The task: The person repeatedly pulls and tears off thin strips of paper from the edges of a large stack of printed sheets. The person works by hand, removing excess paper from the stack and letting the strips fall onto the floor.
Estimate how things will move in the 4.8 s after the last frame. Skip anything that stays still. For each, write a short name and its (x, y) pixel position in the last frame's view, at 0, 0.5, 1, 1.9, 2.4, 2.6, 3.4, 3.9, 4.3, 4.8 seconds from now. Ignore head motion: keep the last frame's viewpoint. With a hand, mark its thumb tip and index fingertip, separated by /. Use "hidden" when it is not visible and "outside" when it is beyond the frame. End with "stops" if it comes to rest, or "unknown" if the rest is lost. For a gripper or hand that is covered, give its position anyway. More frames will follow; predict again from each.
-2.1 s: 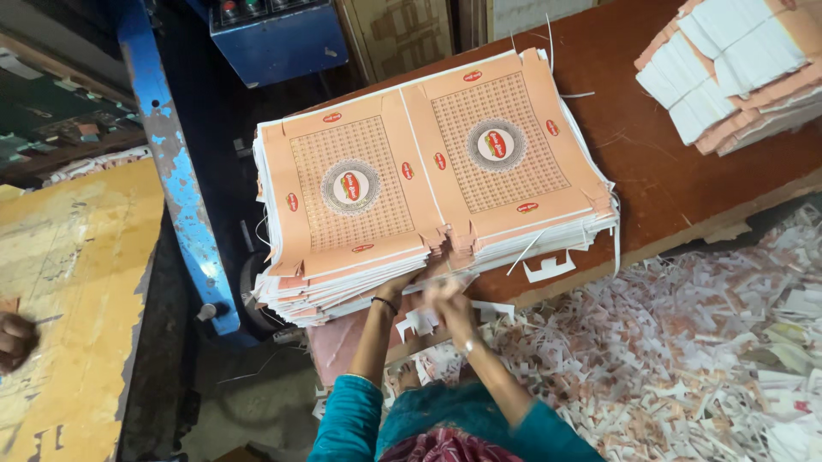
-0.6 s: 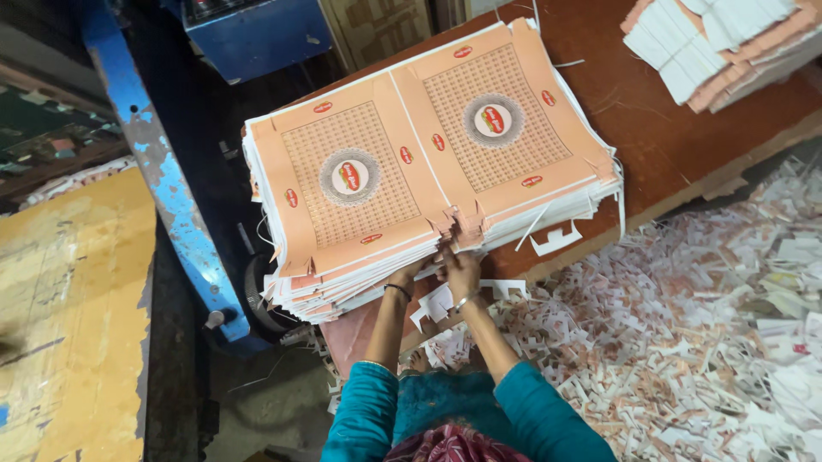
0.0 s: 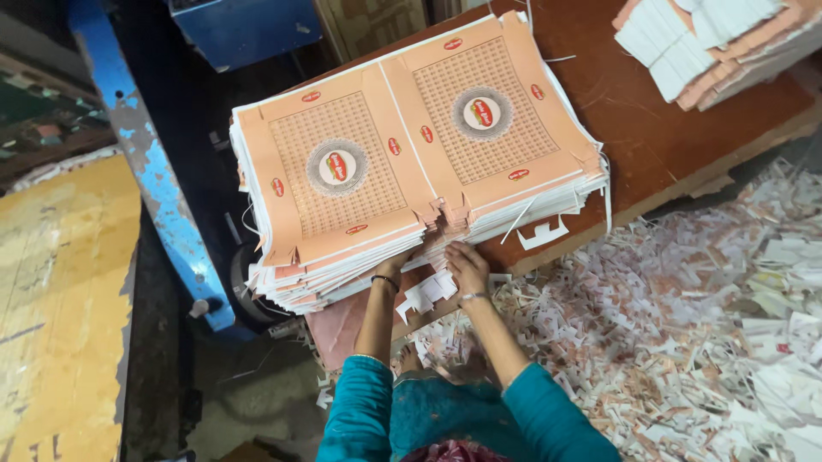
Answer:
right hand: (456, 252)/(455, 243) (438, 237)/(442, 238) (452, 365)/(464, 361) (440, 237)/(441, 256) (459, 298)/(461, 301) (454, 254)/(452, 247) (455, 321)/(449, 291) (452, 246)/(455, 242) (442, 240)/(448, 240) (451, 303)/(450, 296)

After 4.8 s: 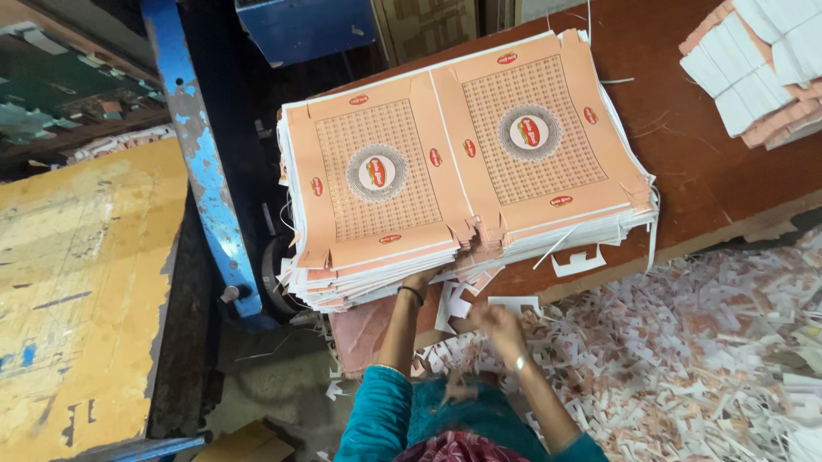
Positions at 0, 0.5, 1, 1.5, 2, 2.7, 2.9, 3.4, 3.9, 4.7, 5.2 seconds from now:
peach paper strip: hidden hidden hidden hidden hidden hidden hidden hidden hidden (463, 259) (459, 322)
right hand: (473, 319)/(473, 311) (471, 255)/(475, 255) (471, 253)/(478, 269) (464, 270)/(468, 279) (451, 281)/(467, 274) (464, 303)/(462, 302) (481, 366)/(475, 364) (472, 265)/(476, 261) (466, 254)/(471, 253) (464, 255)/(468, 259) (451, 323)/(460, 326)

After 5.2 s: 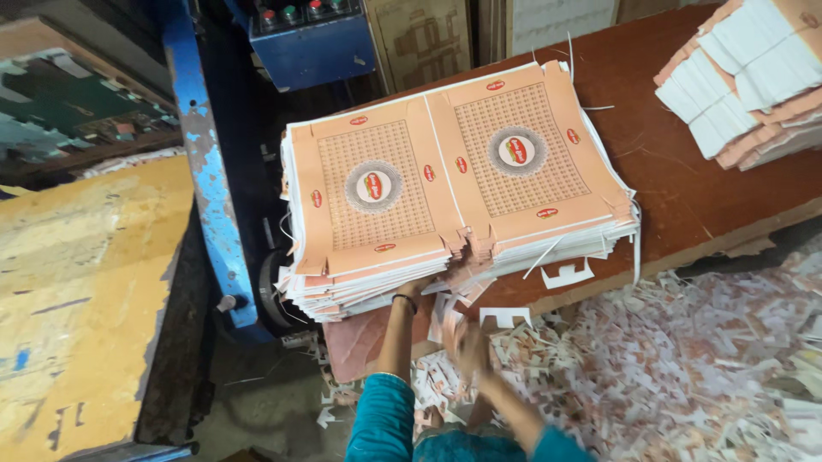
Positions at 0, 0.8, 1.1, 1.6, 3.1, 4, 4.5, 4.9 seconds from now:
left hand: (444, 259)/(443, 256) (440, 256)/(440, 255) (442, 255)/(444, 255) (445, 256)/(441, 245) (431, 278)/(434, 272) (426, 269)/(426, 267) (422, 265)/(423, 269) (421, 266)/(422, 273)
right hand: (442, 329)/(452, 332) (464, 268)/(465, 267) (462, 268)/(463, 268) (459, 264)/(460, 268) (451, 258)/(452, 252) (467, 279)/(463, 275) (458, 272)/(456, 273) (447, 265)/(448, 283)

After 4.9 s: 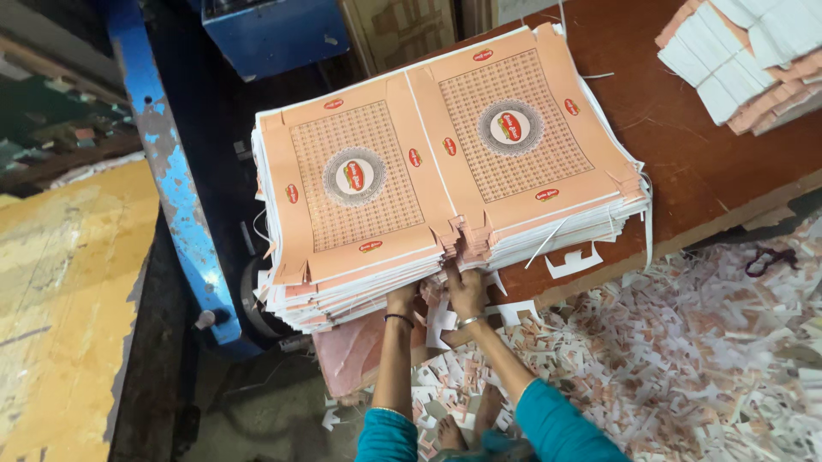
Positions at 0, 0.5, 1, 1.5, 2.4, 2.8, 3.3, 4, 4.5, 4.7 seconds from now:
peach paper strip: hidden hidden hidden hidden (452, 274) (470, 366) hidden hidden hidden hidden
right hand: (448, 265)/(450, 285) (460, 303)/(457, 290) (448, 281)/(448, 273) (451, 271)/(457, 255) (442, 277)/(441, 280) (482, 386)/(498, 377) (474, 259)/(471, 264) (455, 264)/(455, 265) (462, 369)/(459, 367) (483, 298)/(479, 291)

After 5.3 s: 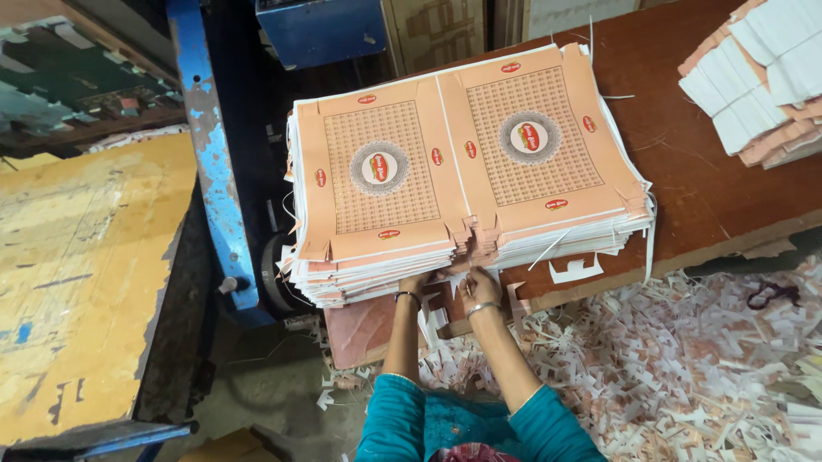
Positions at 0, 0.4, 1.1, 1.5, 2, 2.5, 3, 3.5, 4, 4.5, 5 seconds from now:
peach paper offcut: hidden hidden hidden hidden hidden hidden hidden (484, 269) (447, 311) hidden hidden
right hand: (473, 267)/(476, 265) (463, 264)/(461, 268) (484, 329)/(479, 316) (473, 266)/(474, 262) (476, 261)/(476, 264) (470, 272)/(477, 285) (495, 291)/(491, 280) (485, 274)/(499, 272) (449, 323)/(450, 335) (484, 279)/(486, 274) (473, 261)/(471, 276)

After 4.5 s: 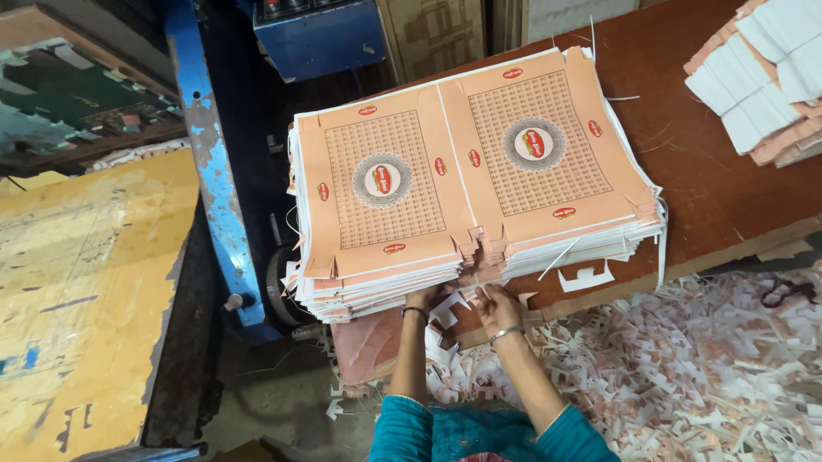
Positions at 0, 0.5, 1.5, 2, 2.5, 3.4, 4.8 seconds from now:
bunch of peach paper offcuts: hidden hidden (468, 284) (466, 418) hidden hidden hidden
right hand: (488, 289)/(490, 283) (476, 271)/(474, 286) (475, 275)/(474, 284) (476, 424)/(485, 416) (472, 279)/(470, 273) (481, 366)/(469, 357) (489, 293)/(482, 284)

